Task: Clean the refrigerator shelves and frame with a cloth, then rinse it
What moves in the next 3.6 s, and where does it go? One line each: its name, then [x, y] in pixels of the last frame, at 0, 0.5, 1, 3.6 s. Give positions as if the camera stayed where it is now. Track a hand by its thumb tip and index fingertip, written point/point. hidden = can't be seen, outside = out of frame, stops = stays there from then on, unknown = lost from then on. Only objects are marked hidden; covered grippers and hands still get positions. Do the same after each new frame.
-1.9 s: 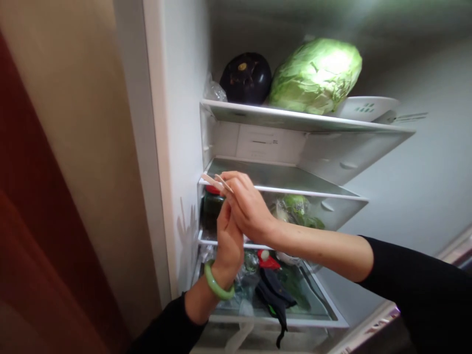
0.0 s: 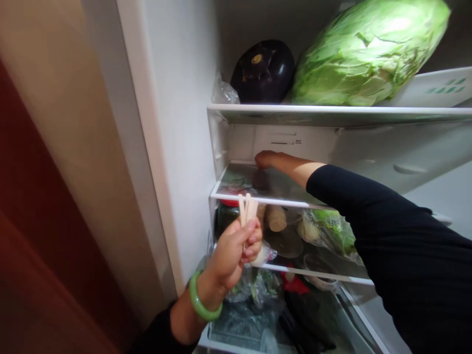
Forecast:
bunch of wooden popsicle sticks: [247, 216] [235, 215] [227, 295] [180, 256]
dark gray cleaning cloth: [304, 323] [304, 323] [304, 323] outside
left hand: [263, 220]/[256, 227] [253, 210]/[246, 217] [247, 293]/[242, 312] [192, 256]/[199, 249]

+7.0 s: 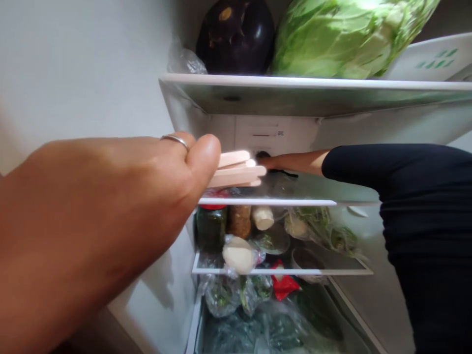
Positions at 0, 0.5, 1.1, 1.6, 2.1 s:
bunch of wooden popsicle sticks: hidden [242, 165] [242, 159] [237, 153] [240, 150]
dark gray cleaning cloth: hidden hidden [209, 209] outside [375, 193]

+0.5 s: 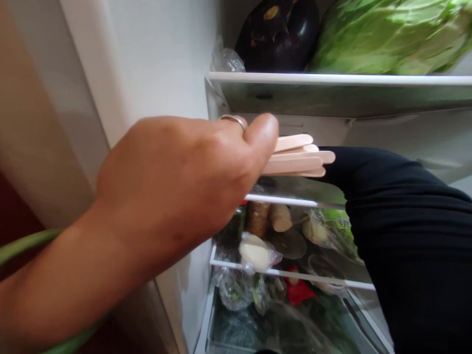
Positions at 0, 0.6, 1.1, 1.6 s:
bunch of wooden popsicle sticks: [286, 157] [288, 150] [291, 143] [298, 139]
dark gray cleaning cloth: hidden [234, 201] outside [422, 200]
left hand: [242, 149]/[237, 150] [261, 154]/[242, 142] [268, 148]/[253, 138] [280, 150]/[255, 136]

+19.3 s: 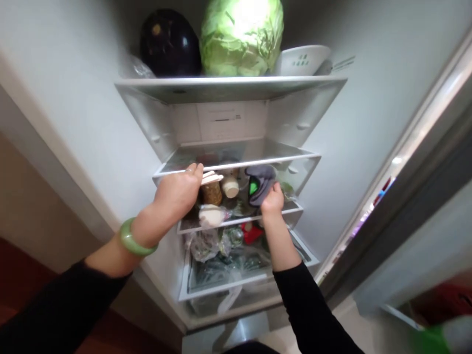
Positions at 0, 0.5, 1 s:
dark gray cleaning cloth: [260, 184] [273, 175] [288, 165]

